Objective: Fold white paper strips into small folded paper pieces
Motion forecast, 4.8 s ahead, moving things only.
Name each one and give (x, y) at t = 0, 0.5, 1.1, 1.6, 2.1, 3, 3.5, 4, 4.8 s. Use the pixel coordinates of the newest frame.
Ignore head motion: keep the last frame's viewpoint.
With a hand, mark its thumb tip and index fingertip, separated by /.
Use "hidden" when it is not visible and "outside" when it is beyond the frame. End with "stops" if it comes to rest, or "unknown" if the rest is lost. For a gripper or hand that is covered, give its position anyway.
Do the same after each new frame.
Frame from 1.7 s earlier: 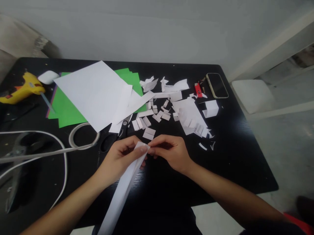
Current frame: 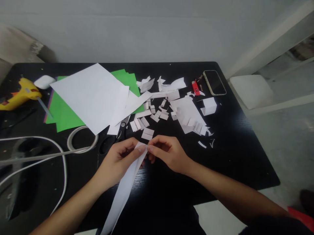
long folded white paper strip: (125, 187) (124, 183) (124, 183) (123, 183) (125, 184) (127, 175) (126, 178) (130, 178) (131, 174)
left hand: (147, 147)/(146, 157) (147, 148)/(142, 157) (147, 148)/(142, 157) (148, 148)/(142, 159) (150, 153)/(143, 165) (147, 150)/(143, 162) stops
right hand: (146, 149)/(148, 151) (148, 145)/(148, 149) (150, 143)/(149, 150) (148, 146)/(148, 152) (146, 147)/(148, 154) (150, 142)/(152, 150) (146, 148)/(151, 154) (146, 149)/(153, 154) (148, 144)/(154, 151)

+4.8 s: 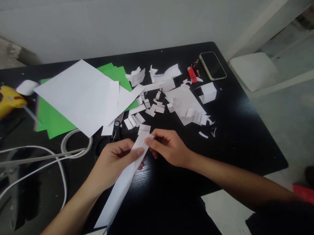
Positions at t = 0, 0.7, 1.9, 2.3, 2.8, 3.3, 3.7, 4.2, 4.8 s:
long folded white paper strip: (128, 175) (130, 172) (135, 158) (138, 141) (143, 140) (130, 133) (133, 136) (139, 142) (145, 150)
left hand: (143, 149)/(141, 161) (144, 150)/(143, 160) (142, 149)/(143, 154) (141, 152)/(142, 142) (135, 152)/(139, 141) (134, 141)/(127, 130) (127, 136)/(122, 134) (128, 136)/(128, 135) (136, 143)/(132, 138)
right hand: (143, 142)/(151, 148) (143, 144)/(151, 149) (145, 141)/(150, 146) (149, 132)/(151, 138) (146, 137)/(150, 144) (150, 130)/(147, 133) (150, 131)/(140, 133) (139, 151)/(141, 156) (144, 134)/(138, 155)

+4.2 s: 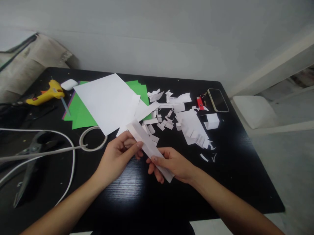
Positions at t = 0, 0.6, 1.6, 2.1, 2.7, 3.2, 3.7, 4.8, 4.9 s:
long folded white paper strip: (151, 149) (154, 157) (158, 170) (159, 170) (163, 178) (164, 175) (165, 179) (169, 178) (170, 178)
left hand: (144, 142)/(142, 141) (149, 149)/(145, 144) (143, 147)/(143, 148) (141, 142)/(141, 147) (148, 150)/(143, 147) (151, 150)/(148, 160) (152, 153)/(149, 163) (151, 160)/(154, 153) (151, 161)/(154, 153)
right hand: (150, 157)/(148, 162) (156, 143)/(146, 160) (149, 157)/(146, 163) (145, 162)/(146, 163) (149, 155)/(148, 161) (149, 156)/(150, 161) (150, 158)/(150, 159) (154, 154)/(154, 158) (152, 155)/(153, 160)

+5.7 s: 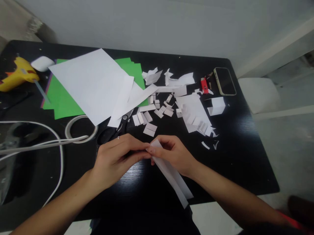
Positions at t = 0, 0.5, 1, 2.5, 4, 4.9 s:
left hand: (148, 154)/(150, 148) (144, 152)/(153, 148) (143, 150)/(151, 146) (140, 143)/(141, 147) (143, 142)/(143, 149) (143, 138)/(142, 147)
right hand: (147, 150)/(151, 155) (149, 151)/(152, 154) (149, 150)/(150, 152) (148, 144)/(146, 152) (147, 146)/(146, 152) (145, 148)/(144, 156)

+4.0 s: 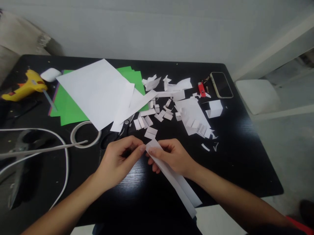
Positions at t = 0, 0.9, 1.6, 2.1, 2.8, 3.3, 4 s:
long folded white paper strip: (172, 175) (170, 172) (166, 171) (162, 166) (162, 165) (160, 163) (157, 160)
left hand: (144, 145)/(145, 152) (144, 141)/(144, 150) (141, 139)/(140, 149) (145, 142)/(143, 152) (144, 142)/(140, 153) (141, 140)/(137, 152) (139, 139)/(135, 148)
right hand: (148, 149)/(148, 155) (147, 150)/(146, 159) (146, 152)/(145, 161) stops

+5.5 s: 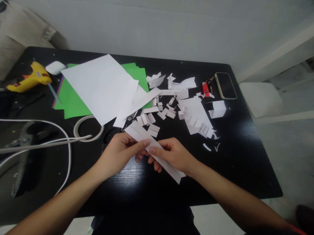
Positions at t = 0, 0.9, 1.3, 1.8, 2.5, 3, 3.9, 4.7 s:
long folded white paper strip: (154, 149) (151, 148) (147, 145) (144, 140) (143, 139) (139, 134) (143, 143) (152, 152)
left hand: (150, 142)/(147, 152) (147, 140)/(142, 151) (142, 136)/(136, 149) (137, 131)/(132, 145) (147, 141)/(143, 151) (142, 134)/(139, 146) (148, 145)/(144, 156) (146, 137)/(140, 148)
right hand: (149, 147)/(147, 156) (148, 148)/(147, 157) (149, 149)/(147, 159) (150, 149)/(148, 157) (150, 147)/(150, 158) (150, 145)/(148, 153) (148, 154)/(148, 159) (149, 151)/(151, 159)

